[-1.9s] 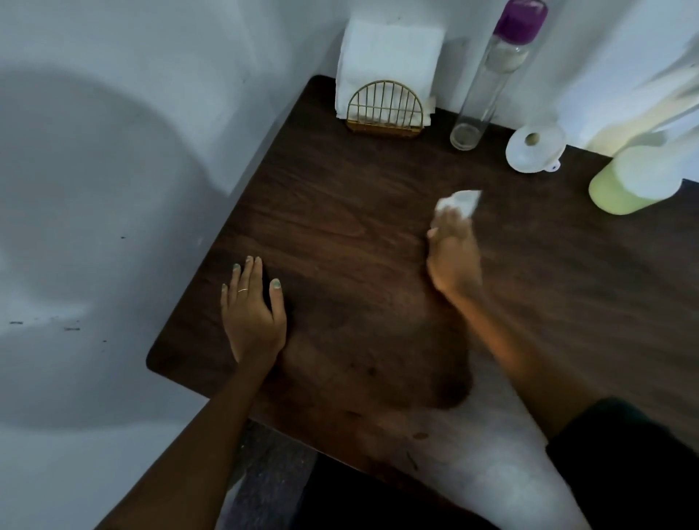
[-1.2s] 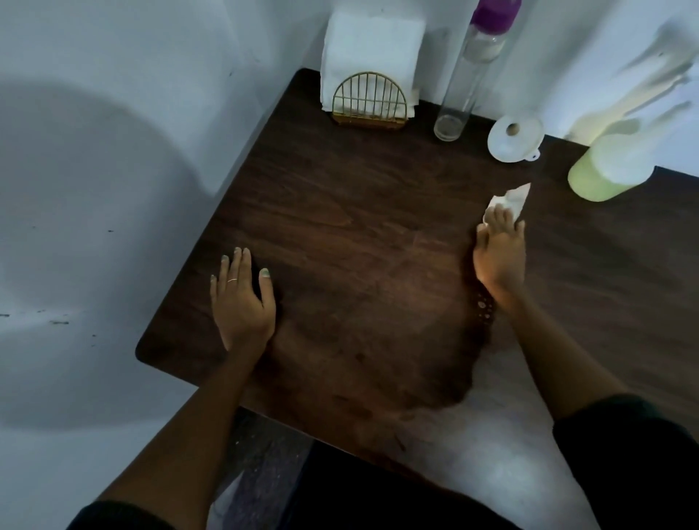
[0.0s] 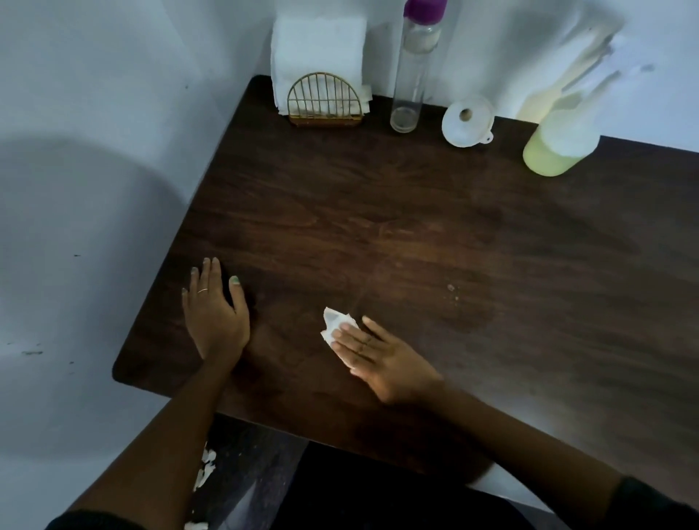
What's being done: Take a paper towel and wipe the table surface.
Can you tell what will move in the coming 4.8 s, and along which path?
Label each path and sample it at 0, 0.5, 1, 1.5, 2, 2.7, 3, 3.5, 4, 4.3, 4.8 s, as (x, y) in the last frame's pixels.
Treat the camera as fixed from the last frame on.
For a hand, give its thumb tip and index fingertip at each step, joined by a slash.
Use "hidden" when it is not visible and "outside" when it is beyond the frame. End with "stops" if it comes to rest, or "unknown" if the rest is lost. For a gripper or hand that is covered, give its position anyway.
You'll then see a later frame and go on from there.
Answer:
white paper towel: (340, 330) (491, 229) (490, 247) (353, 356) (549, 279) (584, 304) (368, 358) (399, 345) (423, 336) (420, 331) (413, 339)
left hand: (230, 278)/(211, 261) (230, 279)/(210, 262) (231, 279)/(211, 263) (231, 278)/(211, 262) (279, 284)/(245, 255) (318, 284)/(288, 253) (318, 283)/(289, 253) (360, 293)/(382, 307) (409, 331)/(410, 327) (425, 329)/(439, 336) (410, 331)/(425, 321)
right hand: (352, 366)/(338, 341) (471, 257)/(477, 239) (491, 280)/(484, 255) (360, 391)/(348, 363) (520, 303)/(528, 284) (554, 326)/(559, 309) (364, 403)/(360, 374) (429, 333)/(402, 332) (433, 339)/(430, 333) (421, 348)/(415, 329) (465, 336)/(447, 322)

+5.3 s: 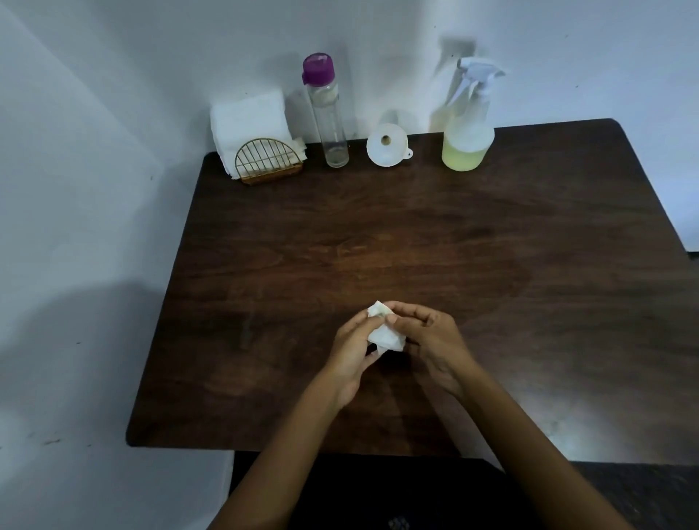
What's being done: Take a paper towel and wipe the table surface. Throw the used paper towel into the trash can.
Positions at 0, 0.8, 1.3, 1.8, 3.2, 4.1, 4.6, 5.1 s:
white paper towel: (386, 329) (418, 241) (224, 304) (405, 191) (537, 277) (544, 345) (360, 398) (485, 321)
left hand: (383, 317)/(392, 308) (248, 309)/(235, 304) (213, 314)/(213, 315) (226, 312)/(220, 313) (327, 356)/(313, 335) (324, 375)/(316, 355) (338, 372)/(359, 359) (481, 322)/(485, 315)
right hand: (389, 318)/(384, 306) (404, 254)/(403, 247) (221, 329)/(214, 308) (388, 202)/(396, 199) (528, 289)/(525, 275) (520, 352)/(525, 338) (375, 401)/(360, 395) (484, 320)/(492, 312)

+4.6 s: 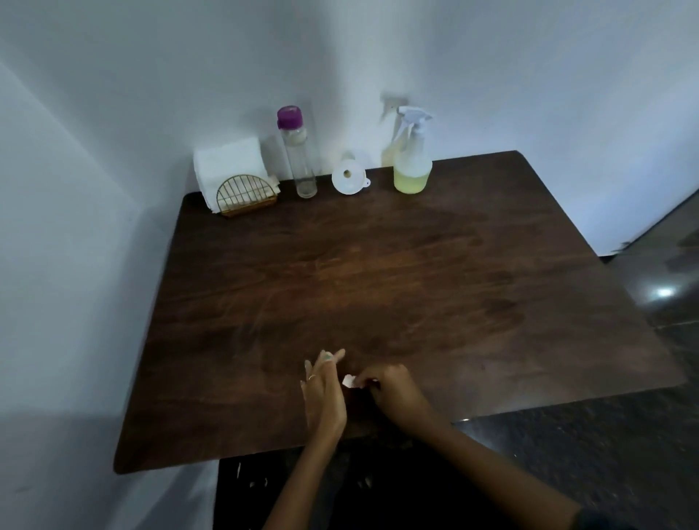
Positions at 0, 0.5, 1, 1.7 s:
white paper towel: (351, 381) (445, 297) (589, 235) (593, 241)
left hand: (329, 357)/(346, 347) (442, 299)/(444, 292) (584, 236)/(587, 230) (595, 241)/(587, 238)
right hand: (364, 381)/(350, 379) (445, 297)/(449, 289) (590, 239)/(590, 230) (610, 253)/(601, 248)

